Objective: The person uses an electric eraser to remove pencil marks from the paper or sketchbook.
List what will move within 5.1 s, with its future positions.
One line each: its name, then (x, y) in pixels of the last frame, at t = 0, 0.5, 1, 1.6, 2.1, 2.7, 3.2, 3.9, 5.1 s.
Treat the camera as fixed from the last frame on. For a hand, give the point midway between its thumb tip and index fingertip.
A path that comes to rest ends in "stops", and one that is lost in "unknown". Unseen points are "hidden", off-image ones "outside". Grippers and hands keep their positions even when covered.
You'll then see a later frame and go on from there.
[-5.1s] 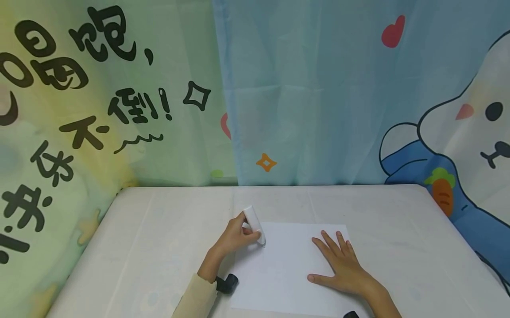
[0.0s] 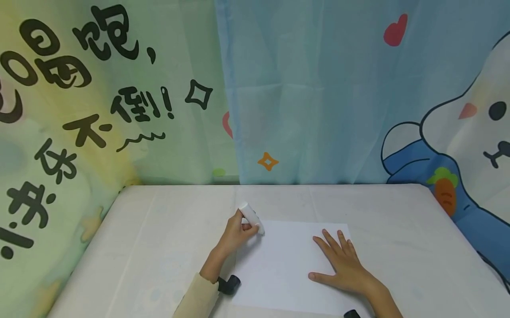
white electric eraser: (252, 218) (253, 222) (253, 225) (254, 228) (254, 229) stops
left hand: (272, 217) (272, 220) (272, 222) (273, 225) (273, 227) stops

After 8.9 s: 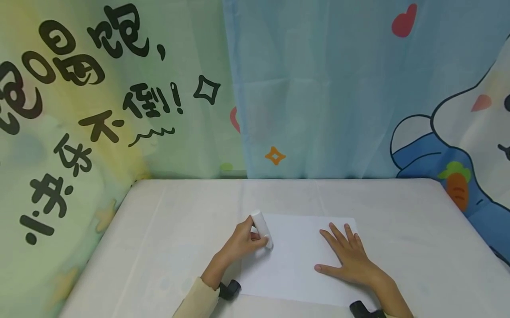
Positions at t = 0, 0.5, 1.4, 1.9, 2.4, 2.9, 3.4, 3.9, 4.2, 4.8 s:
white electric eraser: (262, 229) (263, 228) (262, 230) (262, 229) (262, 227) (262, 224) (263, 220) (261, 217) (262, 215) (255, 211)
left hand: (280, 227) (282, 227) (281, 229) (281, 228) (281, 225) (282, 223) (282, 219) (281, 216) (281, 214) (274, 208)

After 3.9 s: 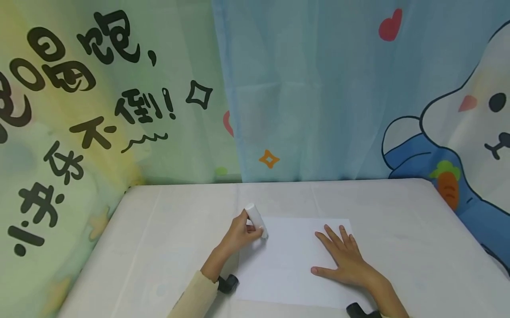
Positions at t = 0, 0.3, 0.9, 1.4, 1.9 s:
white electric eraser: (257, 221) (257, 218) (250, 214) (237, 231) (234, 236)
left hand: (276, 219) (276, 217) (269, 211) (257, 229) (251, 226)

